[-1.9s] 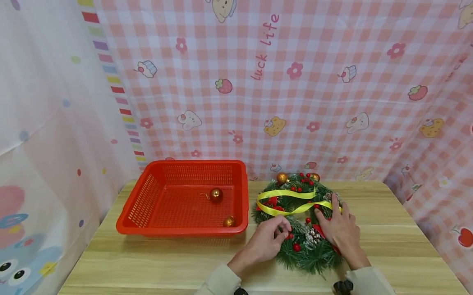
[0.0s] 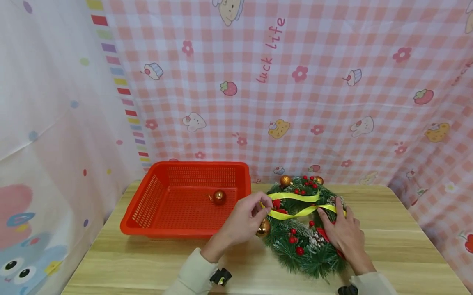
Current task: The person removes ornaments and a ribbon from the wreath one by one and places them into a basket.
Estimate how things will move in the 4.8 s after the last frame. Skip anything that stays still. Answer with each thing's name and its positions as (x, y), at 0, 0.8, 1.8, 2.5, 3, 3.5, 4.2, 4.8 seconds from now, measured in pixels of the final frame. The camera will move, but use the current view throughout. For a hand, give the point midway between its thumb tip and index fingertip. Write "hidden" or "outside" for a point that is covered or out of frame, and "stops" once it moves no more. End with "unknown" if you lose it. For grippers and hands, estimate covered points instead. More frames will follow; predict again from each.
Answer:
shiny gold ball ornament: (262, 227) (214, 213) (212, 220) hidden hidden hidden hidden hidden
glittery gold ball ornament: (285, 181) (285, 181) (285, 181) (285, 181) (281, 182) (281, 182) (280, 183) (271, 197)
satin gold ball ornament: (319, 180) (319, 180) (319, 180) (319, 180) (315, 180) (315, 179) (313, 180) (294, 180)
left hand: (269, 207) (219, 192) (212, 192) (246, 199) (251, 200) stops

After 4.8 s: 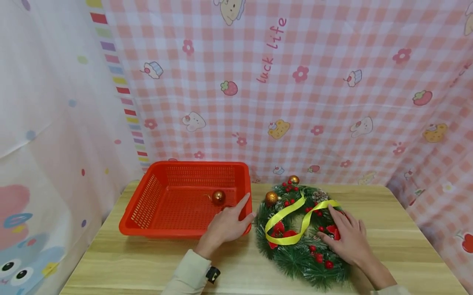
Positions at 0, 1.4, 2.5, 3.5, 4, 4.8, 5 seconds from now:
glittery gold ball ornament: (271, 197) (269, 204) (271, 217) (271, 218) (273, 225) (275, 235) (275, 235)
satin gold ball ornament: (293, 180) (282, 180) (265, 186) (263, 187) (260, 192) (255, 198) (256, 199)
right hand: (318, 215) (325, 212) (323, 204) (322, 206) stops

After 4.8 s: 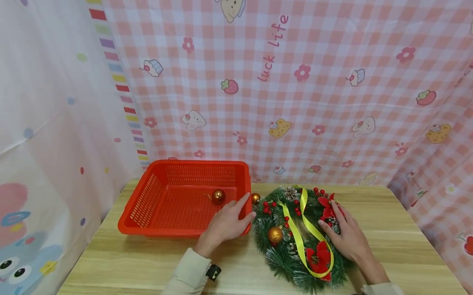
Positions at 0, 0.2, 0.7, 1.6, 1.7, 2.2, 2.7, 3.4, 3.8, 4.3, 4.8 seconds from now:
glittery gold ball ornament: (275, 235) (275, 235) hidden hidden hidden hidden (281, 234) (284, 230) (286, 231) (283, 235) (279, 236)
left hand: (251, 200) (259, 202) (283, 214) (278, 213) (279, 214) (280, 211) (277, 207) (279, 202) (287, 206) stops

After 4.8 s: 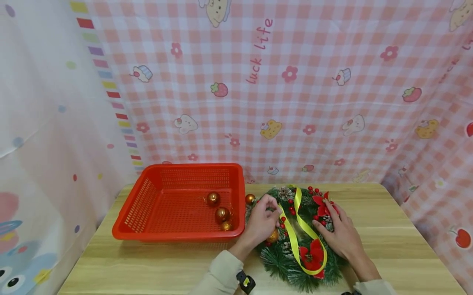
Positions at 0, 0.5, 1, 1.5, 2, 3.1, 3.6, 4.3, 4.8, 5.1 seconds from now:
glittery gold ball ornament: (272, 236) (267, 234) (248, 229) (230, 224) (213, 220) (215, 226) (201, 194) stops
left hand: (277, 206) (274, 204) (256, 193) (231, 189) (219, 192) (217, 197) (235, 198) (245, 204) stops

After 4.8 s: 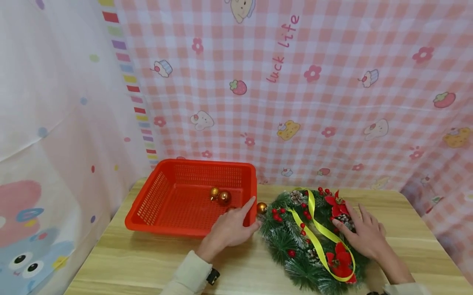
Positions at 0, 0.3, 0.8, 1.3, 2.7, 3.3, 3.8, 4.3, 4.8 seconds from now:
green Christmas wreath: (313, 238) (314, 238) (315, 239) (316, 234) (319, 230) (318, 229) (320, 230) (316, 237) (315, 237)
satin gold ball ornament: (262, 208) (261, 207) (261, 208) (262, 217) (266, 227) (266, 228) (271, 237) (276, 262) (276, 262)
left hand: (256, 206) (256, 206) (257, 206) (257, 206) (256, 205) (256, 206) (256, 205) (256, 205) (271, 219)
right hand: (334, 207) (343, 219) (333, 226) (337, 220) (342, 218) (339, 214) stops

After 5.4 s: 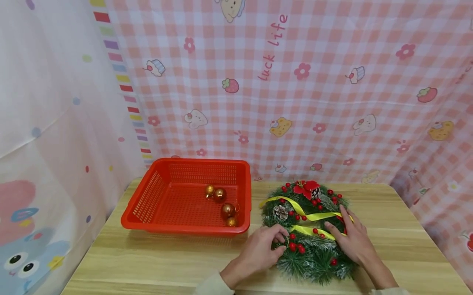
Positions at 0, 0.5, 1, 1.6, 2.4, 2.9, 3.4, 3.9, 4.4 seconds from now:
left hand: (284, 239) (285, 237) (284, 234) (284, 238) (283, 233) (288, 230) (292, 233) (291, 234) (288, 233)

